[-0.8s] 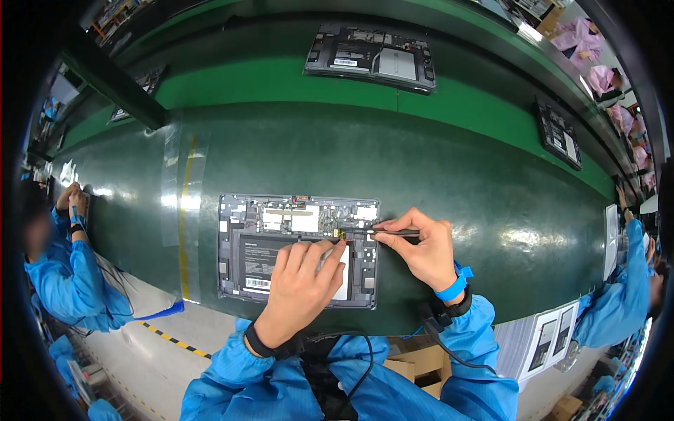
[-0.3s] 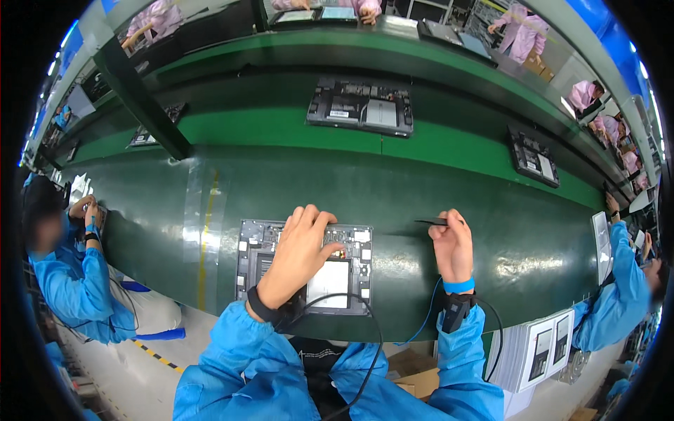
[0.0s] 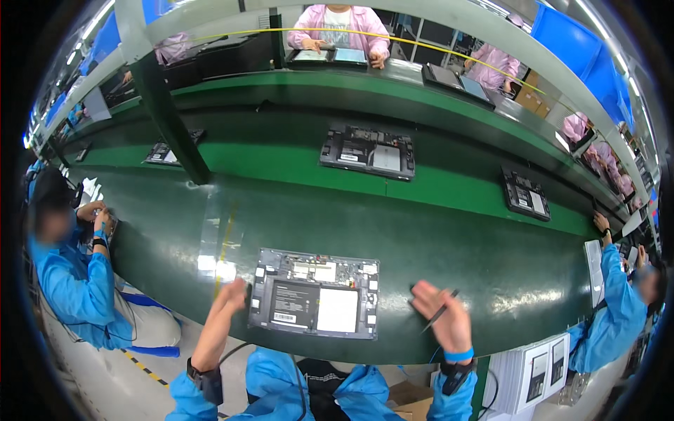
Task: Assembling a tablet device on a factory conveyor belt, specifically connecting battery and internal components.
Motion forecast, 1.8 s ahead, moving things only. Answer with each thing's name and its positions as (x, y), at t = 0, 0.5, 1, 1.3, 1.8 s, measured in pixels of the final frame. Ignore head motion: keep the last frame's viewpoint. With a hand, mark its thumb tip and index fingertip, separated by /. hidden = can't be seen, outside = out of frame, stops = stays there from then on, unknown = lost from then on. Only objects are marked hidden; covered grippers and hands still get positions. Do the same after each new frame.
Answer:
open tablet with exposed battery: (315, 295) (306, 224) (282, 145) (265, 148) (265, 148)
open tablet with exposed battery: (369, 151) (369, 151) (369, 151) (358, 148) (376, 164)
black tweezers: (440, 312) (377, 264) hidden hidden hidden
left hand: (245, 295)/(243, 278) (255, 213)/(262, 209) (249, 130)/(239, 136) (318, 130)/(317, 139) (331, 146)/(335, 153)
right hand: (446, 291)/(433, 297) (386, 236)/(378, 244) (314, 146)/(310, 153) (403, 144)/(402, 147) (412, 174)/(412, 178)

